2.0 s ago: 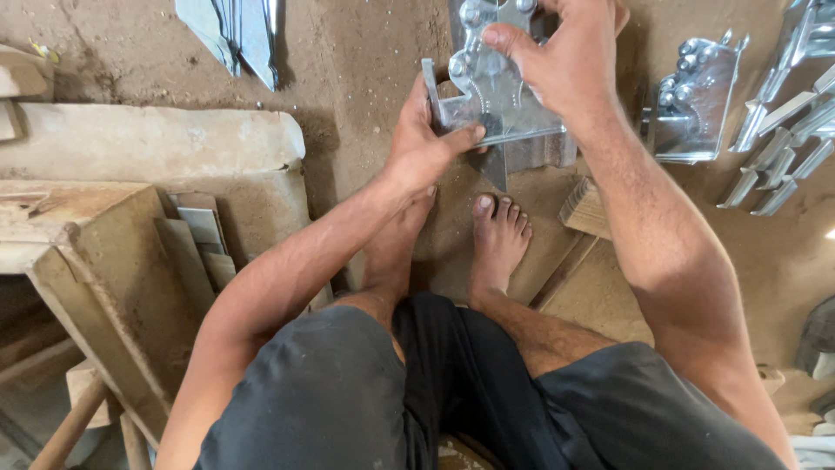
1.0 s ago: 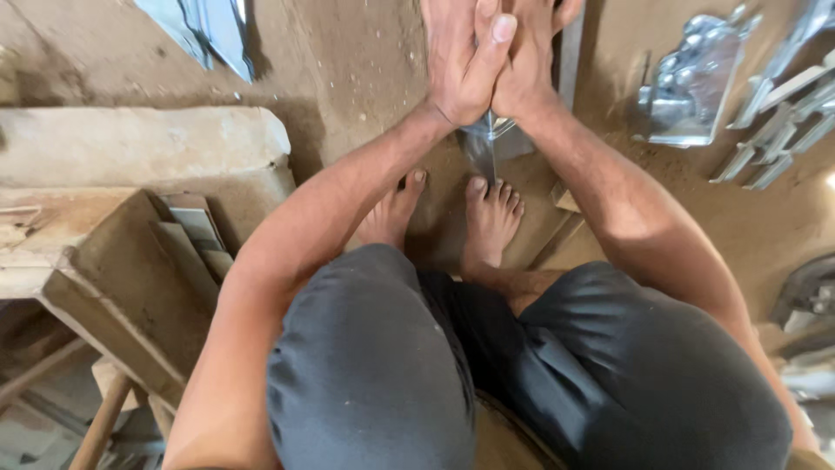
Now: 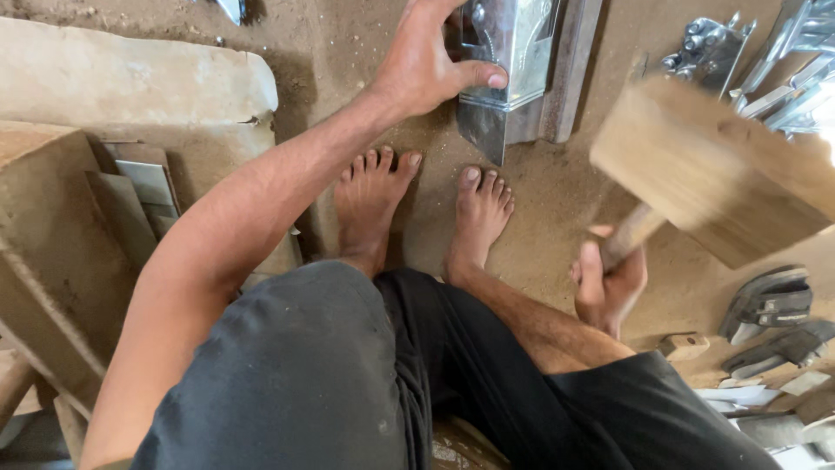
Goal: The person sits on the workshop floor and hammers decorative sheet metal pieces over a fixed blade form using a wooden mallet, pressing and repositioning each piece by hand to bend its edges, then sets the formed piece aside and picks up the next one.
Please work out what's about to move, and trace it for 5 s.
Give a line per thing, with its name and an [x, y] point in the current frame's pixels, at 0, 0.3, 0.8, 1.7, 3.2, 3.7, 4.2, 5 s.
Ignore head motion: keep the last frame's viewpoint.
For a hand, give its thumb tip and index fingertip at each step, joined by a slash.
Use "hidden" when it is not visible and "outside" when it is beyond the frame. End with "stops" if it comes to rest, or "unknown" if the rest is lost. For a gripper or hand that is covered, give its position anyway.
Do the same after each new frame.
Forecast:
wooden mallet: [698, 176] [614, 51] [806, 201] [704, 112] [575, 207] stops
embossed sheet metal piece: [509, 46] [493, 44] [504, 40] [503, 39] [500, 39] outside outside hidden
embossed sheet metal piece: hidden hidden hidden hidden hidden outside outside [493, 48]
right hand: [594, 247]/[605, 240] [585, 180]/[576, 189] [666, 188]/[628, 176] [611, 228]/[586, 225] [579, 170]/[558, 118] [652, 8]/outside [629, 20]/outside [533, 81]/[557, 24]

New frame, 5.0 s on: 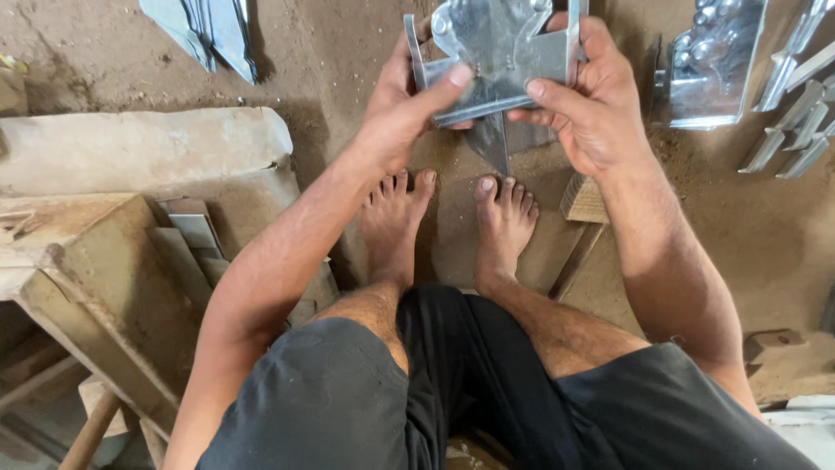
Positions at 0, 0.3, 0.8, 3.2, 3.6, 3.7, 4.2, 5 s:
wooden mallet: [586, 209] [586, 209] [586, 209] [586, 209] [586, 209] [586, 209] [712, 180] [808, 163]
embossed sheet metal piece: [492, 59] [497, 53] [497, 53] [511, 68] [489, 50] [498, 44] [506, 50] [498, 49]
left hand: [459, 73]/[433, 12] [476, 98]/[432, 17] [480, 93]/[439, 9] [521, 30]/outside [465, 33]/outside [475, 55]/outside [501, 78]/outside [502, 89]/outside
right hand: [536, 84]/[554, 24] [535, 82]/[557, 15] [533, 84]/[559, 15] [489, 5]/outside [611, 128]/[667, 99] [594, 204]/[633, 190] [625, 252]/[639, 242] [725, 173]/[670, 171]

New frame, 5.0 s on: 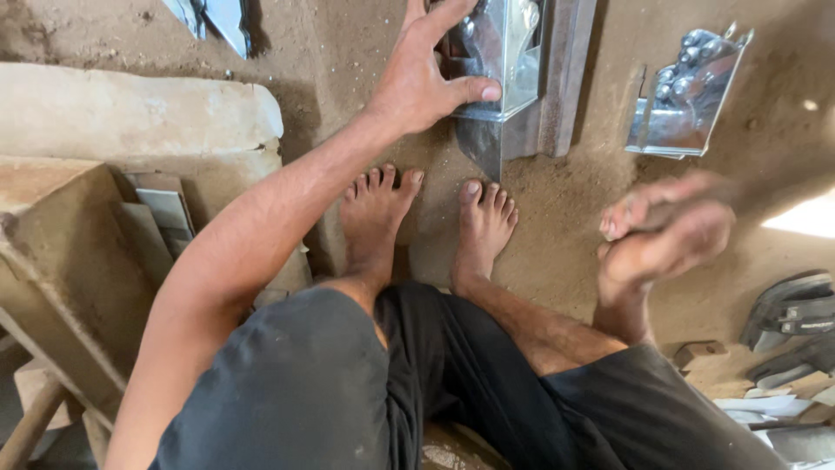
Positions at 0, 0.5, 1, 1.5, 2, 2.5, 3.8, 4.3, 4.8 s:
wooden mallet: [770, 198] [713, 14] [748, 125] [601, 72] [754, 266] [576, 222] stops
embossed sheet metal piece: [498, 59] [504, 48] [521, 37] [492, 66] [505, 77] [500, 59] [695, 85] stops
left hand: [496, 98]/outside [503, 90]/outside [505, 91]/[583, 59] [492, 105]/outside [491, 100]/outside outside unknown
right hand: [691, 200]/[643, 193] [624, 148]/[605, 162] [639, 224]/[611, 226] [598, 195]/[588, 198] [671, 249]/[636, 238] [571, 278]/[583, 265] [643, 138]/[744, 112] [617, 145]/[724, 121] [526, 107]/[533, 83]

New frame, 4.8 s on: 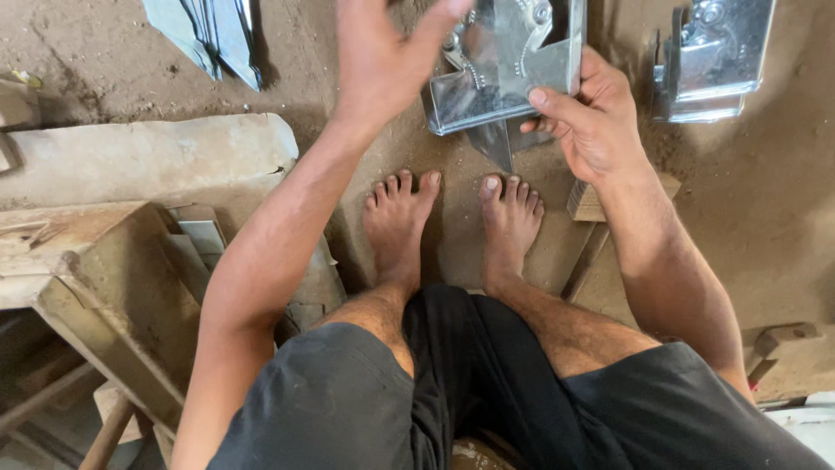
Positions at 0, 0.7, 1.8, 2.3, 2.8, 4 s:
wooden mallet: [603, 209] [603, 209] [603, 209] [603, 209] [603, 209] outside
embossed sheet metal piece: [506, 68] [497, 54] [517, 67] [504, 60] [491, 58] [505, 58]
right hand: [535, 92]/[540, 67] [548, 52]/outside outside [479, 12]/outside [628, 138]/[682, 111] [694, 207]/[654, 188]

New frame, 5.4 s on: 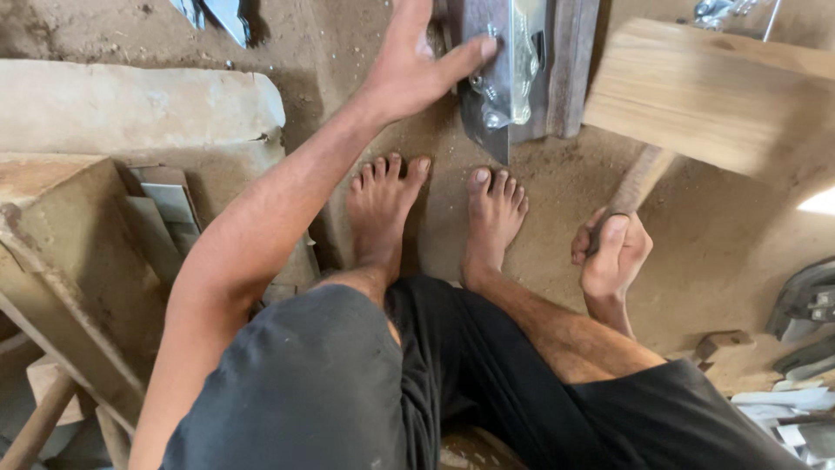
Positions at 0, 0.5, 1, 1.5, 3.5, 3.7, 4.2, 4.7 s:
wooden mallet: [705, 111] [725, 53] [632, 111] [595, 195] stops
embossed sheet metal piece: hidden [515, 57] [509, 65] outside outside outside hidden hidden
embossed sheet metal piece: hidden hidden hidden hidden outside outside [502, 46] [511, 33]
right hand: [630, 219]/[599, 225] [628, 201]/[617, 203] [607, 223]/[594, 221] [601, 239]/[616, 223] [553, 88]/[572, 31] [583, 82]/[586, 22] [531, 84]/[546, 35] [541, 81]/[557, 24]

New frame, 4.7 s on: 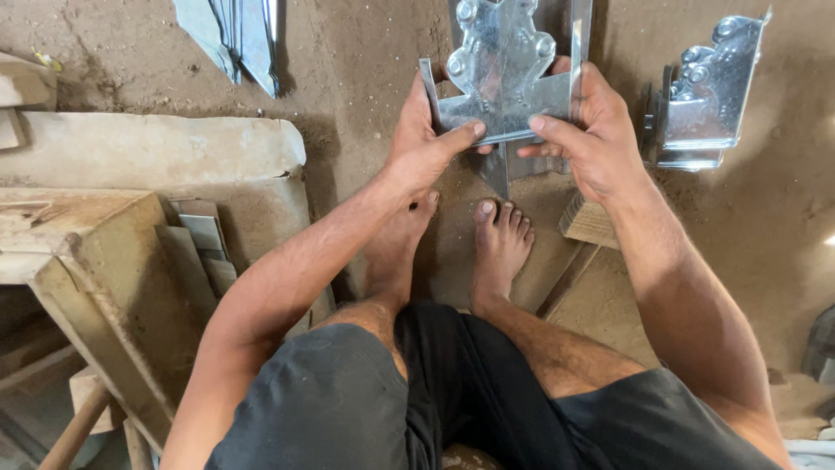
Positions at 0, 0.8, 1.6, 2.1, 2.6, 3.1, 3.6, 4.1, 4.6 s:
wooden mallet: [590, 227] [590, 227] [590, 227] [590, 227] [590, 227] [595, 219] [696, 115] [616, 62] [750, 91]
left hand: [475, 123]/[456, 73] [475, 122]/[457, 74] [465, 84]/[422, 19] [529, 46]/outside [511, 48]/[493, 1] [487, 110]/[465, 24] [500, 116]/[473, 28] [497, 125]/[474, 28] [496, 128]/[473, 20]
right hand: [530, 121]/[542, 73] [490, 42]/[520, 11] [483, 46]/[515, 23] [500, 26]/outside [495, 16]/[502, 1] [540, 266]/[583, 254] [611, 224]/[599, 215] [613, 184]/[596, 194] [641, 166]/[607, 178]

